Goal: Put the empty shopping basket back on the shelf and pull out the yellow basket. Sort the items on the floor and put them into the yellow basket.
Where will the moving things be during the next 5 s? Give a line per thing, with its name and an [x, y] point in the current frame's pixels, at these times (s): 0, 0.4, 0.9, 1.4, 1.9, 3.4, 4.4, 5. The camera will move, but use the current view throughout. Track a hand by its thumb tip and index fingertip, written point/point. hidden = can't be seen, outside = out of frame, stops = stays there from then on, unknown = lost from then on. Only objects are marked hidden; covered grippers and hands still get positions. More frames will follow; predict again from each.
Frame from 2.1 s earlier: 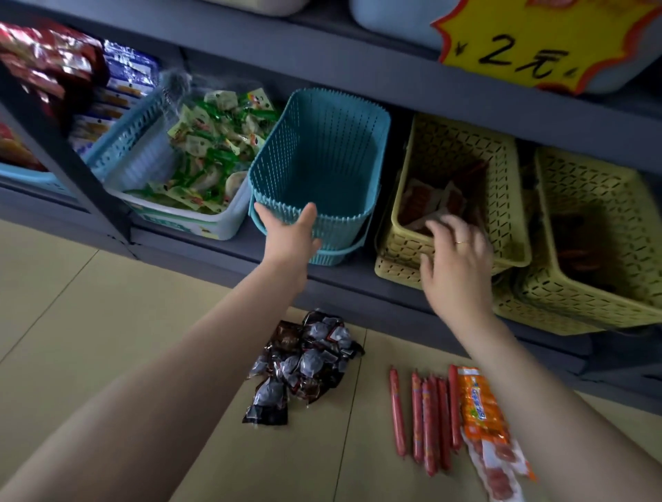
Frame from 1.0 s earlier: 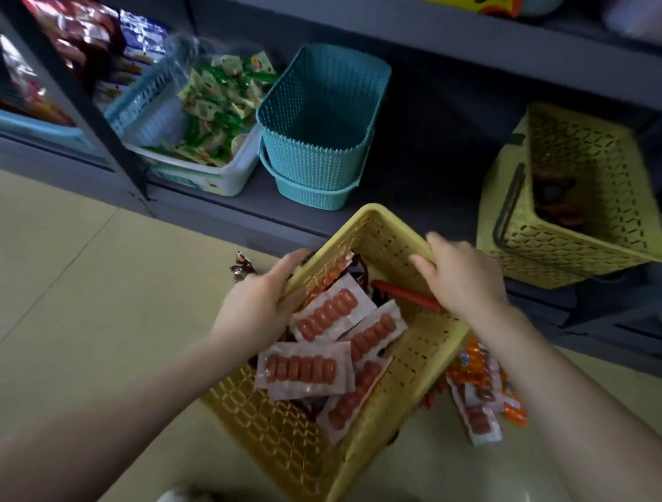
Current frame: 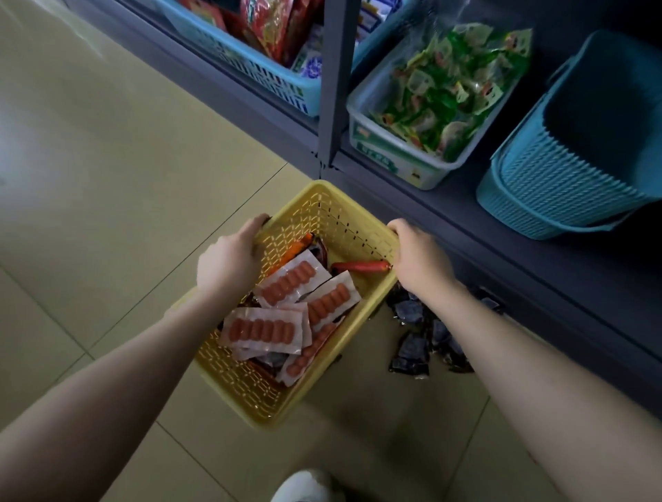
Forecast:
white mini sausage packs: [264, 331] [280, 325] [266, 310] [246, 289] [273, 267] [625, 467] stops
white mini sausage packs: [308, 290] [308, 290] [305, 284] [303, 303] [359, 230] outside stops
handful of dark snack packets: hidden hidden hidden hidden hidden hidden [274, 335] [283, 318]
handful of dark snack packets: hidden hidden hidden hidden hidden hidden [304, 296] [318, 281]
left hand: [259, 239]/[264, 209] [295, 331]/[302, 291] [268, 315]/[262, 275] [239, 283]/[240, 265] [276, 257]/[278, 241] [593, 419]/[609, 416] [287, 347]/[287, 292] [314, 318]/[301, 286]
right hand: [396, 253]/[390, 226] [340, 288]/[330, 282] [308, 274]/[306, 264] [302, 323]/[299, 272] [342, 243]/[364, 224] [660, 437]/[644, 415] [307, 300]/[299, 272] [325, 287]/[311, 258]

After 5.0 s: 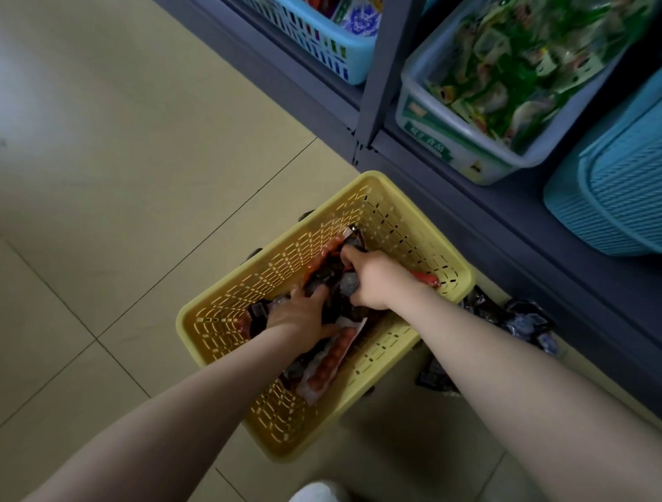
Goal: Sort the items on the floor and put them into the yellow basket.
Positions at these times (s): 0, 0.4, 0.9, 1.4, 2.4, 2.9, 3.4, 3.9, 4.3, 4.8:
handful of dark snack packets: [305, 321] [312, 304] [303, 325] [399, 295] [464, 352] hidden hidden hidden hidden hidden
handful of dark snack packets: [346, 285] [348, 268] [328, 283] [491, 267] [512, 366] hidden hidden hidden hidden hidden
handful of dark snack packets: hidden hidden hidden hidden [316, 298] [316, 298] [322, 292] [312, 304] [317, 278] [561, 366]
handful of dark snack packets: hidden hidden hidden hidden [362, 300] [362, 300] [362, 300] [353, 301] [357, 291] [559, 351]
left hand: [340, 325]/[326, 285] [317, 264]/[312, 260] [300, 348]/[287, 295] [435, 285]/[395, 260] [471, 389]/[474, 310] [474, 376]/[486, 335] [322, 339]/[334, 283] [306, 315]/[305, 280] [324, 294]/[308, 251] [570, 388]/[557, 341]
right hand: [355, 293]/[340, 256] [344, 291]/[354, 237] [338, 304]/[330, 260] [456, 266]/[476, 248] [499, 376]/[529, 336] [477, 344]/[474, 310] [380, 286]/[379, 277] [365, 321]/[347, 285] [361, 297]/[346, 269] [556, 367]/[566, 370]

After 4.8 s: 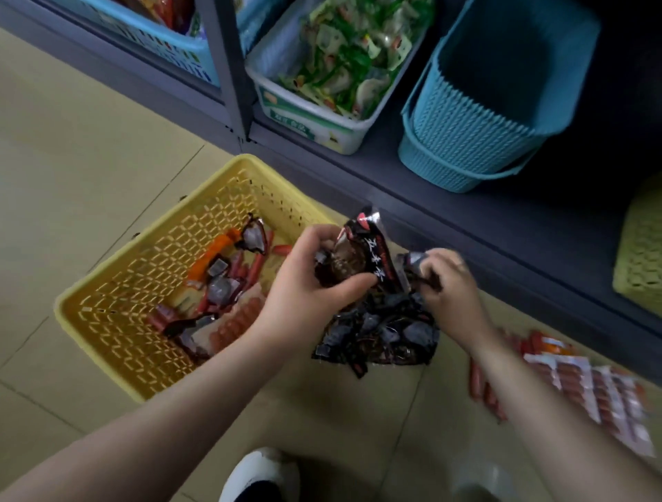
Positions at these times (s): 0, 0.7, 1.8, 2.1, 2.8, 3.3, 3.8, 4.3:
handful of dark snack packets: [357, 257] [347, 314] hidden hidden hidden hidden hidden hidden
handful of dark snack packets: [419, 271] [413, 329] hidden hidden hidden hidden hidden hidden
orange sausage pack: [212, 257] [212, 257] [212, 257] [225, 250] [245, 240] [219, 320] [245, 279] [261, 228]
white mini sausage pack: [233, 323] [233, 323] [233, 323] [233, 323] [233, 323] [205, 335] [244, 289] [244, 220]
left hand: [376, 275]/[357, 240] [351, 336]/[333, 285] [238, 293]/[216, 249] [239, 295]/[212, 261] [261, 279]/[233, 255] [182, 308]/[183, 277] [202, 351]/[210, 311] [215, 313]/[214, 297]
right hand: [419, 284]/[424, 284] [393, 349]/[430, 309] [273, 272]/[260, 268] [256, 268]/[234, 243] [270, 241]/[260, 235] [243, 310]/[231, 311] [265, 289]/[264, 268] [271, 234]/[271, 234]

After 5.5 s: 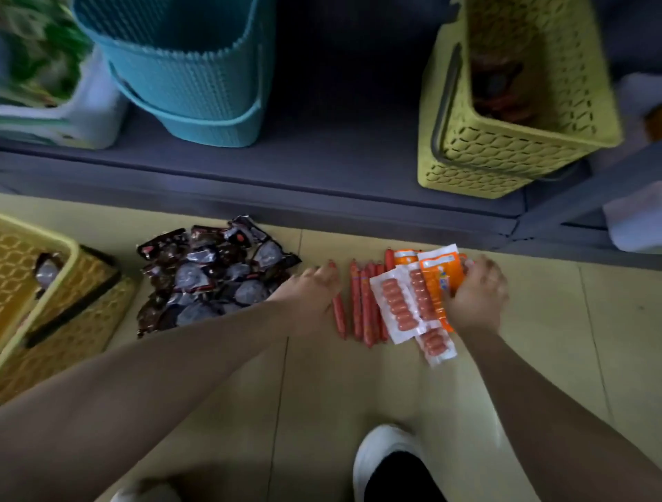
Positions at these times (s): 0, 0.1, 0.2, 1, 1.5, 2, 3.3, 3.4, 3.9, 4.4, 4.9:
orange sausage pack: [443, 282] [447, 276] [434, 277] [452, 292] [409, 286] stops
white mini sausage pack: [398, 303] [397, 303] [390, 302] [407, 293] [381, 288] stops
bunch of red sausage sticks: [27, 350] [27, 350] [27, 350] [27, 350] [27, 350] [27, 350] outside outside outside [226, 286] [348, 304]
dark snack packet: [47, 272] [47, 272] [47, 272] [47, 272] [47, 272] [47, 272] [54, 294] [20, 278] [187, 261] hidden hidden
left hand: [322, 299]/[341, 279] [339, 300]/[364, 280] [346, 297]/[371, 275] [357, 307]/[367, 281] [232, 303]/[254, 281] outside outside outside [18, 252]/[21, 256] [236, 226]/[253, 241] [254, 303]/[271, 301]
right hand: [447, 275]/[470, 260] [408, 293]/[410, 264] [389, 313]/[385, 289] [405, 310]/[416, 283] [273, 280]/[267, 274] outside [57, 297]/[40, 293] [6, 294]/outside [180, 276]/[178, 245] [214, 276]/[229, 244] [336, 301]/[353, 288]

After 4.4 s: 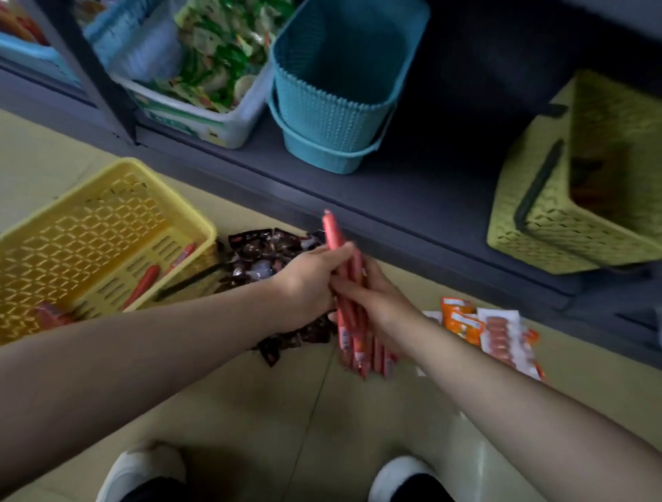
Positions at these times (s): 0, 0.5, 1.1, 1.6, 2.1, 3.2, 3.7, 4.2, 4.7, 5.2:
bunch of red sausage sticks: [346, 290] [399, 333] [386, 329] hidden hidden hidden hidden hidden hidden hidden
bunch of red sausage sticks: [123, 302] [123, 302] [123, 302] [123, 302] [105, 311] [169, 296] [143, 283] [290, 261] [361, 312] [351, 319]
bunch of red sausage sticks: hidden hidden hidden [127, 278] [194, 258] [218, 246] [171, 192] [389, 315] [388, 325] [386, 346]
left hand: [353, 242]/[364, 258] [337, 309]/[351, 312] [148, 242]/[168, 240] [57, 366]/[90, 335] [61, 338]/[69, 335] [159, 305]/[153, 281] [141, 297]/[136, 281] [290, 291]/[281, 250] [364, 324]/[359, 278] [348, 318]/[359, 287]
right hand: [324, 278]/[333, 254] [385, 327]/[401, 320] [274, 250]/[263, 248] [133, 252]/[131, 254] [146, 283]/[128, 283] [194, 253]/[200, 254] [156, 207]/[163, 200] [374, 320]/[377, 313] [388, 316]/[392, 293] [364, 307]/[356, 299]

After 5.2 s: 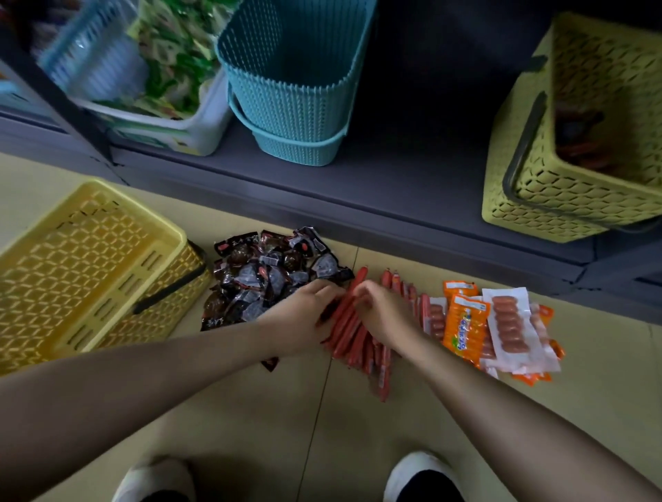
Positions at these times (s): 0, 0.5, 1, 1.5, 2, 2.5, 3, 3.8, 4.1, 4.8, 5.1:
yellow plastic basket: [93, 285] [74, 306] [199, 299] [392, 233] [461, 132] [464, 91] [452, 108] [464, 115] [452, 101] [443, 97] [443, 97]
yellow plastic basket: [579, 135] [579, 135] [579, 135] [579, 135] [579, 135] [591, 154] [569, 178] [577, 183] [582, 186] [546, 233] [473, 279]
bunch of red sausage sticks: [346, 316] [353, 319] [360, 321] stops
left hand: [339, 315]/[349, 282] [54, 284]/[57, 250] [93, 291]/[91, 231] [312, 233]/[309, 212] [409, 176]/[409, 142] [397, 171]/[465, 130] [405, 159]/[435, 129] [453, 199]/[444, 181] [489, 149]/[475, 140] [519, 212]/[514, 202] [473, 228]/[478, 227]
right hand: [360, 302]/[351, 295] [161, 248]/[197, 235] [283, 153]/[281, 157] [471, 157]/[488, 120] [463, 213]/[451, 204] [567, 189]/[569, 169] [546, 236]/[535, 230] [553, 257]/[570, 245] [562, 251]/[567, 252] [522, 340]/[514, 315] [623, 196]/outside

